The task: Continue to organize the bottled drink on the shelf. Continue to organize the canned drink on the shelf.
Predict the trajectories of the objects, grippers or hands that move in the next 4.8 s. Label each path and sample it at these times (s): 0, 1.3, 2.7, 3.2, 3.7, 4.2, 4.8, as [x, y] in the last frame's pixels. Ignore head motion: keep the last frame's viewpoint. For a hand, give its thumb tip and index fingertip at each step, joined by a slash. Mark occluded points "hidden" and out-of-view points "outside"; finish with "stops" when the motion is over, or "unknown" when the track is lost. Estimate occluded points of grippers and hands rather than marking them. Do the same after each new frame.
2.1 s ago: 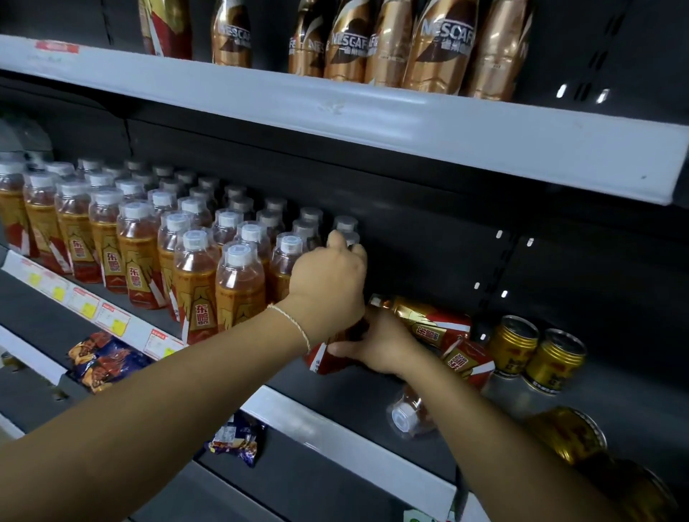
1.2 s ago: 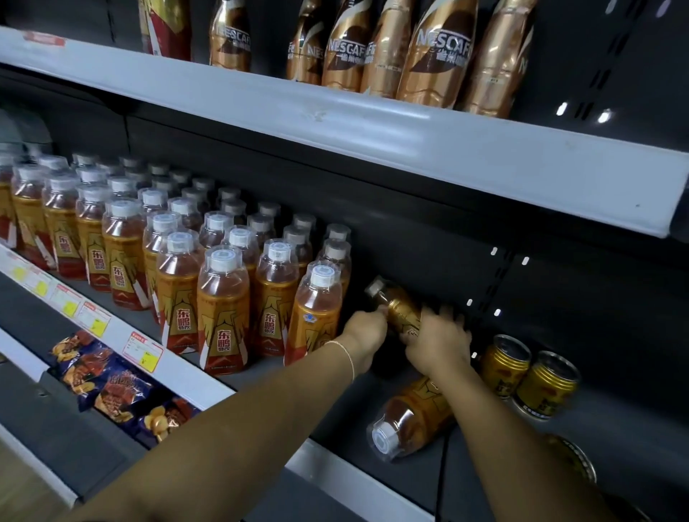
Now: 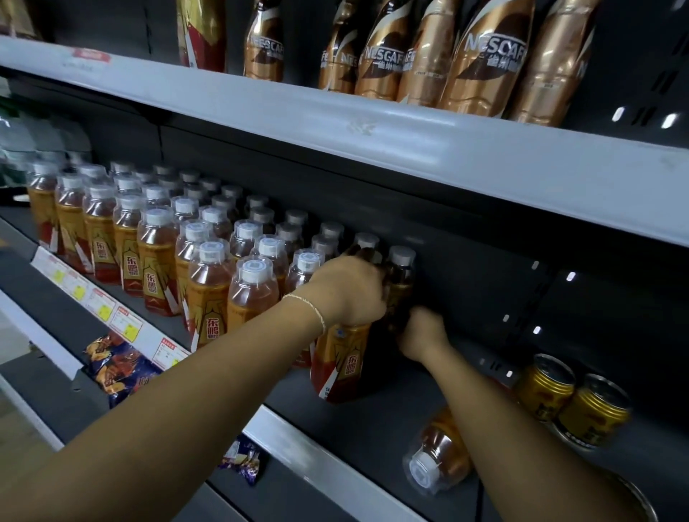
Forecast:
amber energy drink bottle: [452, 441] [439, 422] [434, 309] [434, 313] stops
gold Red Bull can: [627, 497] [627, 497] [627, 497] [627, 497] [627, 497] [615, 519] [592, 494]
left hand: [388, 284]/[377, 280] [411, 446]/[406, 403] [396, 305]/[382, 289] [393, 311]/[382, 299] [482, 407]/[478, 396] outside/[580, 497] [569, 508]/[569, 434]
right hand: [394, 326]/[398, 329] [460, 436]/[441, 365] [410, 338]/[434, 338] [414, 361]/[430, 350] [548, 433]/[542, 429] outside/[634, 484] [631, 488]/[596, 441]

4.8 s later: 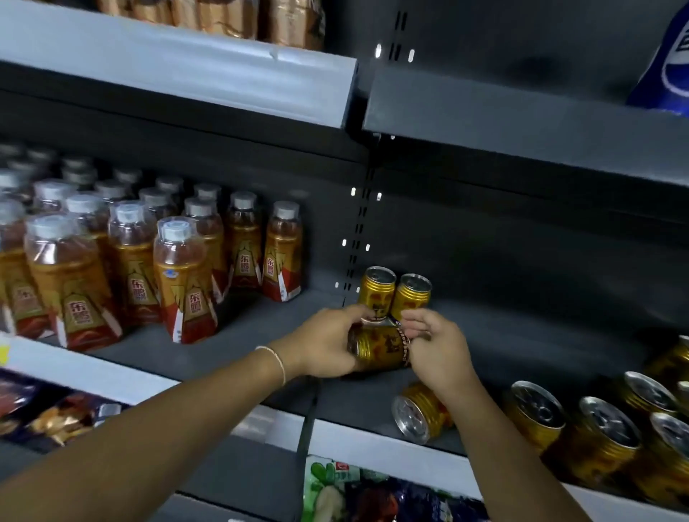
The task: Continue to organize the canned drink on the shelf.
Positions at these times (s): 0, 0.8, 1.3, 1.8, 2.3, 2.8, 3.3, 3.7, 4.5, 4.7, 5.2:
gold Red Bull can: [379, 348] [361, 316] [339, 308] [339, 308] [339, 308] [350, 315] [368, 309] [364, 306] [386, 316] [386, 316] [382, 312]
gold Red Bull can: [424, 410] [424, 410] [424, 410] [436, 404] [385, 359] [371, 358] [373, 346] [367, 342] [373, 348] stops
gold Red Bull can: [532, 418] [532, 418] [532, 418] [532, 418] [532, 418] [532, 418] [532, 418] [532, 418] [534, 432] [526, 427] [450, 358]
left hand: [373, 365]/[379, 315] [370, 316]/[392, 281] [401, 366]/[397, 368] [439, 426]/[436, 381] [395, 354]/[400, 300] [354, 317]/[359, 289] [350, 311]/[367, 284] [346, 295]/[358, 257] [516, 462]/[516, 415] [517, 453]/[507, 405] [406, 311]/[408, 299]
right hand: [419, 341]/[399, 316] [399, 345]/[388, 320] [445, 317]/[435, 300] [463, 361]/[446, 339] [378, 390]/[382, 337] [359, 381]/[388, 340] [363, 372]/[397, 336] [367, 382]/[389, 331] [533, 431]/[529, 409] [520, 423]/[510, 372] [448, 354]/[450, 313]

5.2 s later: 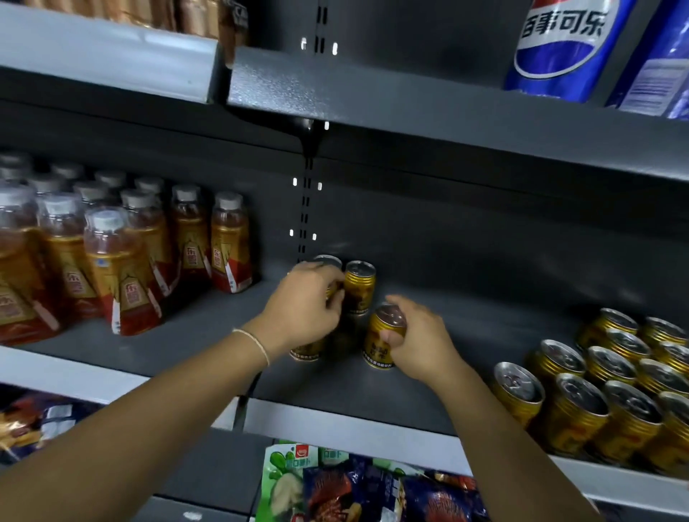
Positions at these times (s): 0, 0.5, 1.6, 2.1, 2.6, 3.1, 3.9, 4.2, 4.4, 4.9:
gold Red Bull can: [309, 334] [309, 334] [327, 324] [363, 319] [361, 317] [361, 319] [341, 322] [336, 327] [323, 330] [300, 322]
gold Red Bull can: [384, 336] [387, 307] [396, 304] stops
left hand: [338, 292]/[342, 282] [319, 285]/[318, 269] [312, 313]/[308, 289] [314, 323]/[301, 276] [343, 306]/[306, 271] [319, 322]/[305, 278] [329, 323]/[311, 275] [278, 313]/[283, 285] [272, 336]/[288, 316] [283, 338]/[292, 305]
right hand: [384, 333]/[387, 295] [391, 306]/[395, 282] [315, 332]/[349, 288] [342, 326]/[377, 294] [339, 320]/[376, 294] [344, 324]/[378, 293] [323, 329]/[355, 293] [339, 317]/[347, 307] [316, 340]/[338, 318] [300, 357]/[329, 317]

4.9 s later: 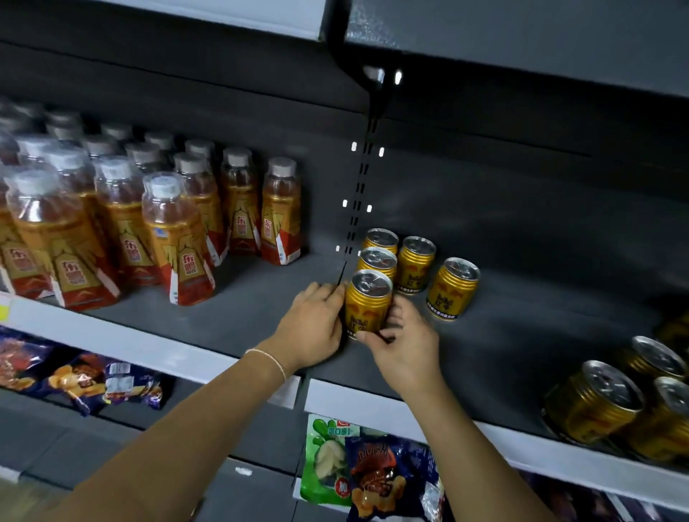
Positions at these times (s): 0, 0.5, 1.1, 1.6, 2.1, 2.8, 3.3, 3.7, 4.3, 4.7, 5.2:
gold Red Bull can: [453, 287] [453, 287] [451, 286] [425, 330] [365, 340] stops
gold Red Bull can: [593, 401] [593, 401] [593, 401] [593, 401] [593, 401] [593, 401] [593, 401] [593, 401] [593, 401] [600, 407] [543, 375]
left hand: [337, 316]/[344, 282] [343, 300]/[343, 302] [335, 301]/[340, 297] [332, 303]/[341, 295] [341, 294]/[343, 304] [343, 297]/[349, 292] [338, 297]/[344, 290] [341, 301]/[347, 287] [422, 320]/[436, 296] [571, 427]/[561, 386] [538, 397]/[523, 347]
right hand: [355, 336]/[384, 296] [361, 336]/[390, 284] [436, 294]/[482, 275] [401, 342]/[440, 306] [345, 369]/[378, 316] [335, 362]/[382, 324] [354, 382]/[387, 327] [352, 371]/[373, 327] [476, 362]/[491, 337] [621, 395]/[624, 375] [561, 384]/[575, 341]

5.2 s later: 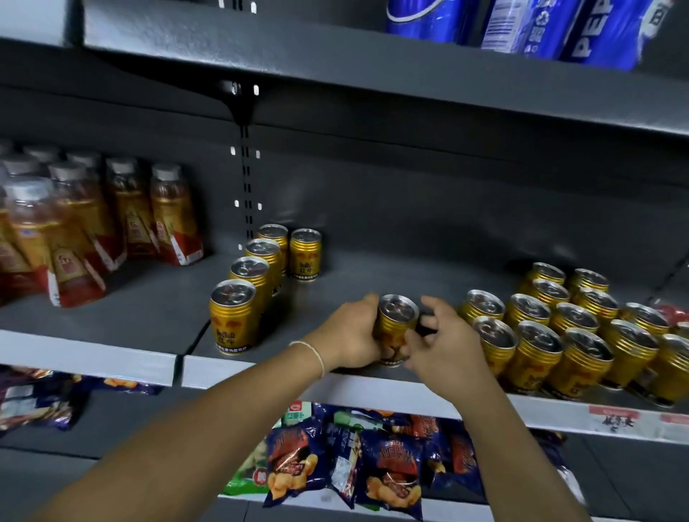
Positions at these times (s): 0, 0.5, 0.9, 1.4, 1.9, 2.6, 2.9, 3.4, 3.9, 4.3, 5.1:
gold Red Bull can: [394, 328] [323, 288] [303, 270] [301, 269] [300, 262] stops
gold Red Bull can: [491, 346] [491, 346] [491, 346] [491, 346] [491, 346] [485, 347] [468, 350] [366, 311] [292, 298] [294, 293] [290, 290]
left hand: [391, 347]/[382, 309] [276, 257]/[281, 258] [276, 258]/[280, 243] [275, 256]/[279, 240] [277, 253]/[287, 250] [497, 373]/[473, 347] [471, 365]/[463, 335] [369, 319]/[366, 301] [272, 268]/[265, 273] [272, 272]/[270, 258] [267, 272]/[280, 261]
right hand: [404, 333]/[419, 298] [306, 305]/[328, 278] [290, 286]/[309, 266] [293, 286]/[306, 269] [344, 277]/[358, 256] [500, 328]/[492, 320] [506, 325]/[500, 304] [344, 342]/[363, 302] [271, 322]/[297, 293] [278, 327]/[306, 276] [283, 324]/[303, 279]

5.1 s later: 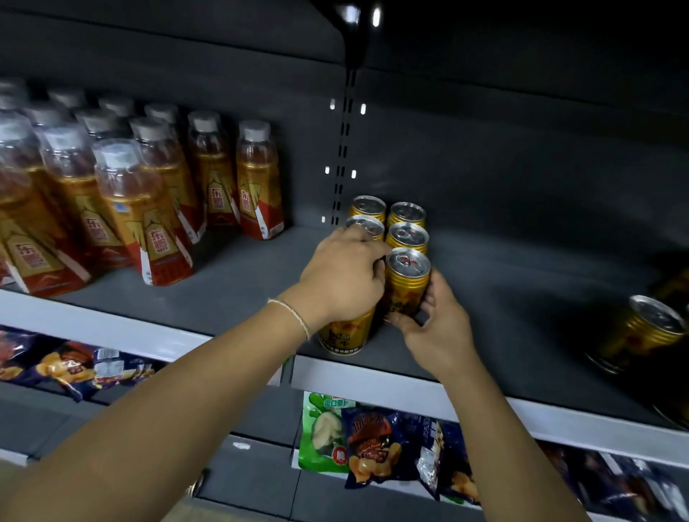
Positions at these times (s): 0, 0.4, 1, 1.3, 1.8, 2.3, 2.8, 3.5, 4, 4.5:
gold Red Bull can: [635, 334] [635, 334] [635, 334] [628, 337] [533, 345] [486, 320] [414, 327] [401, 324] [403, 322] [410, 342]
left hand: [380, 260]/[390, 246] [383, 258]/[387, 251] [465, 264]/[462, 251] [510, 316]/[507, 298] [514, 363]/[503, 333] [493, 349]/[471, 310] [391, 254]/[401, 243] [405, 281]/[405, 254] [408, 283]/[404, 262] [497, 294]/[481, 279]
right hand: [385, 317]/[410, 266] [384, 315]/[408, 269] [544, 293]/[562, 273] [615, 331]/[616, 301] [511, 321]/[538, 292] [474, 379]/[483, 316] [390, 355]/[419, 315] [381, 357]/[406, 305] [374, 354]/[406, 297] [494, 351]/[526, 306]

